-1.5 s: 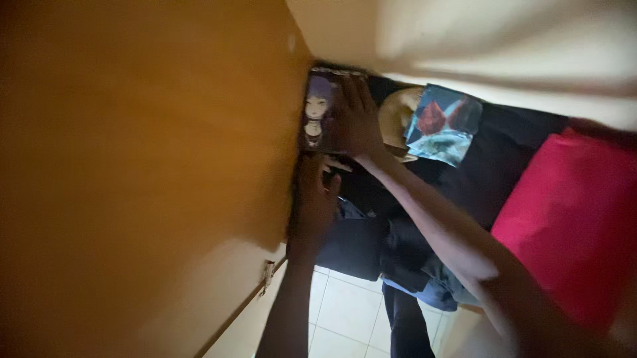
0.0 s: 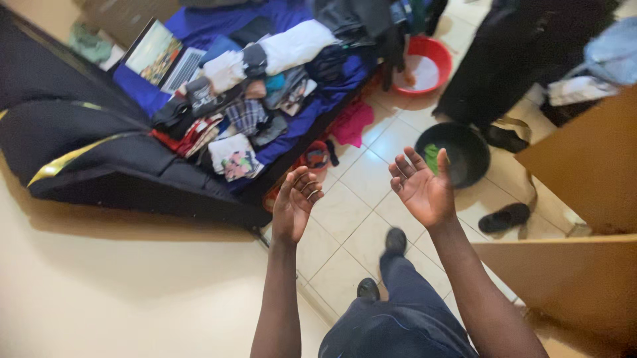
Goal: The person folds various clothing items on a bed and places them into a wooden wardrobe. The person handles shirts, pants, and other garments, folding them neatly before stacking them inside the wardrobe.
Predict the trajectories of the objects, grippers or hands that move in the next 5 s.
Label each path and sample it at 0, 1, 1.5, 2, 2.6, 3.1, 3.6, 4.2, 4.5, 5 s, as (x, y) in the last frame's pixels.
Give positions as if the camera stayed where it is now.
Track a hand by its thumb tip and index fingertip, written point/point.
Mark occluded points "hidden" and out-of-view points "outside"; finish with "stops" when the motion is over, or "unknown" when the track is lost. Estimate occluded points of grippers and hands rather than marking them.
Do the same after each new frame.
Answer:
folded white shirt with orange print: (225, 71) (225, 71) (225, 71) (236, 56) (249, 37) (294, 91) (360, 179) (437, 336) outside outside
left hand: (287, 177)/(304, 169) (254, 115)/(261, 114) (233, 81)/(240, 83) (234, 84)/(236, 89) (244, 44)/(241, 41) (287, 73)/(294, 68) (354, 176)/(369, 165) (408, 332)/(432, 338) outside outside
right hand: (445, 150)/(410, 151) (301, 56)/(288, 68) (252, 47)/(251, 59) (230, 48)/(238, 52) (268, 51)/(280, 46) (303, 103)/(314, 99) (356, 189)/(373, 191) (420, 340)/(428, 338) outside outside

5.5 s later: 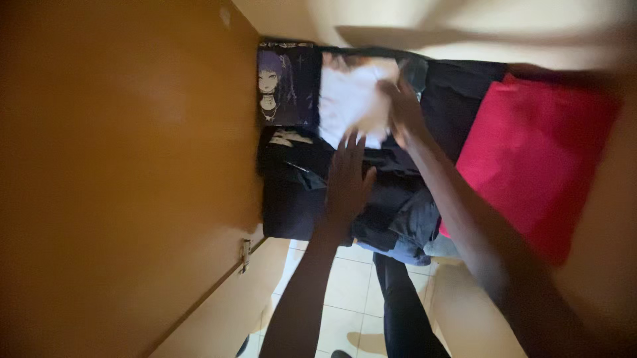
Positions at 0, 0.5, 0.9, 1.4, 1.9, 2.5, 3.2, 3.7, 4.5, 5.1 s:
folded white shirt with orange print: (356, 99) (352, 107) (331, 101) stops
left hand: (374, 168)/(360, 137) (353, 227)/(343, 207) (310, 300)/(304, 291) outside outside outside outside outside outside outside
right hand: (382, 84)/(379, 77) (347, 123)/(352, 97) (321, 244)/(323, 236) outside outside outside outside outside outside outside

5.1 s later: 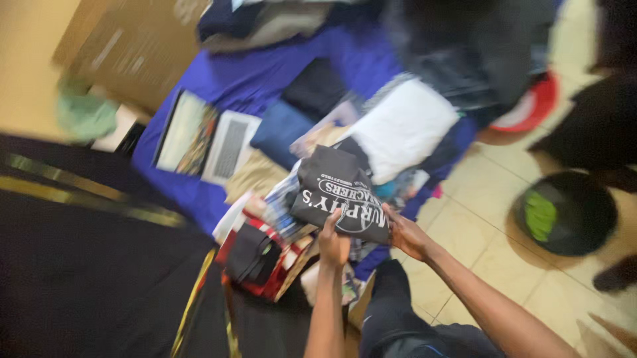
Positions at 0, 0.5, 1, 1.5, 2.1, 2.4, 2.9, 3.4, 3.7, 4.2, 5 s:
dark Murphy's Bleachers T-shirt: (341, 197) (533, 331) outside outside outside outside outside outside stops
left hand: (336, 212)/(343, 201) (557, 341)/(566, 339) outside outside outside outside outside outside outside outside outside
right hand: (387, 207)/(370, 210) outside/(592, 338) outside outside outside outside outside outside outside outside outside

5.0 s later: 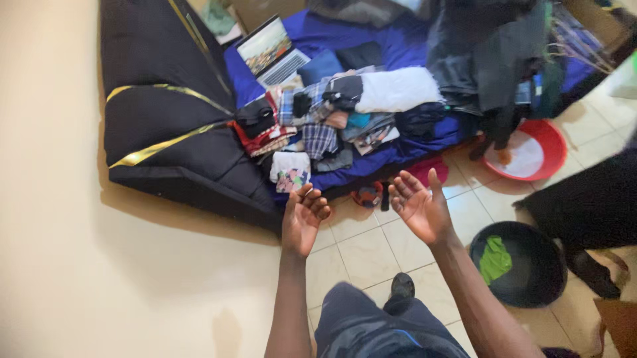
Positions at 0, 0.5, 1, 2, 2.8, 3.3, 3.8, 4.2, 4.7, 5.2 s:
folded black garment with green logo: (255, 116) (255, 116) (255, 116) (294, 92) (394, 254) outside outside outside outside outside
left hand: (290, 198)/(309, 190) (269, 135)/(283, 130) (241, 102)/(248, 104) (280, 69)/(272, 69) (397, 219)/(407, 229) outside outside outside outside outside
right hand: (435, 171)/(405, 175) (364, 99)/(345, 110) (287, 85)/(284, 96) (298, 76)/(305, 84) (389, 253)/(398, 253) outside outside outside outside outside

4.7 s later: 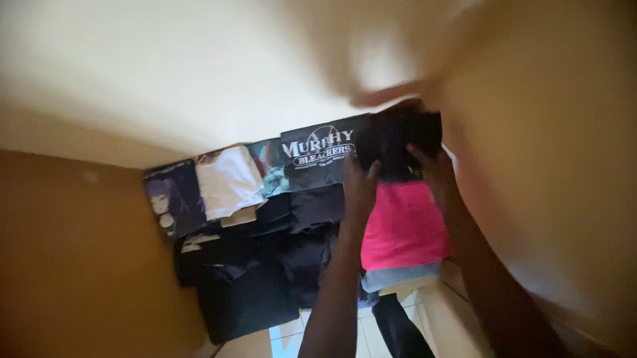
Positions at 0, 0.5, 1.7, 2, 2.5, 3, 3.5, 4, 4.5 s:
left hand: (376, 166)/(356, 148) (379, 237)/(372, 222) unknown
right hand: (407, 150)/(420, 140) (400, 151)/(407, 133) outside unknown

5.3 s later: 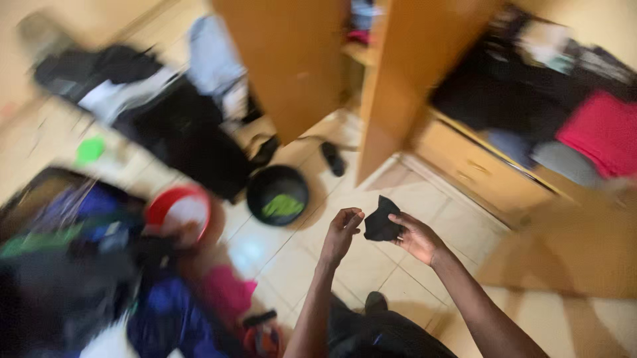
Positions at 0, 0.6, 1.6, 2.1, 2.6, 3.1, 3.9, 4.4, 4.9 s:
small black cloth bundle: (382, 221) (513, 190) (589, 89) (574, 87) hidden hidden hidden hidden hidden
left hand: (361, 215)/(360, 213) (522, 149)/(517, 147) (605, 81)/(597, 68) (575, 87)/(567, 84) (490, 154)/(477, 152) (374, 303)/(363, 284) outside outside outside
right hand: (394, 216)/(389, 213) (533, 190)/(528, 192) (597, 80)/(600, 88) (574, 80)/(577, 81) (489, 139)/(489, 141) (382, 183)/(373, 211) (254, 288)/(259, 316) outside outside

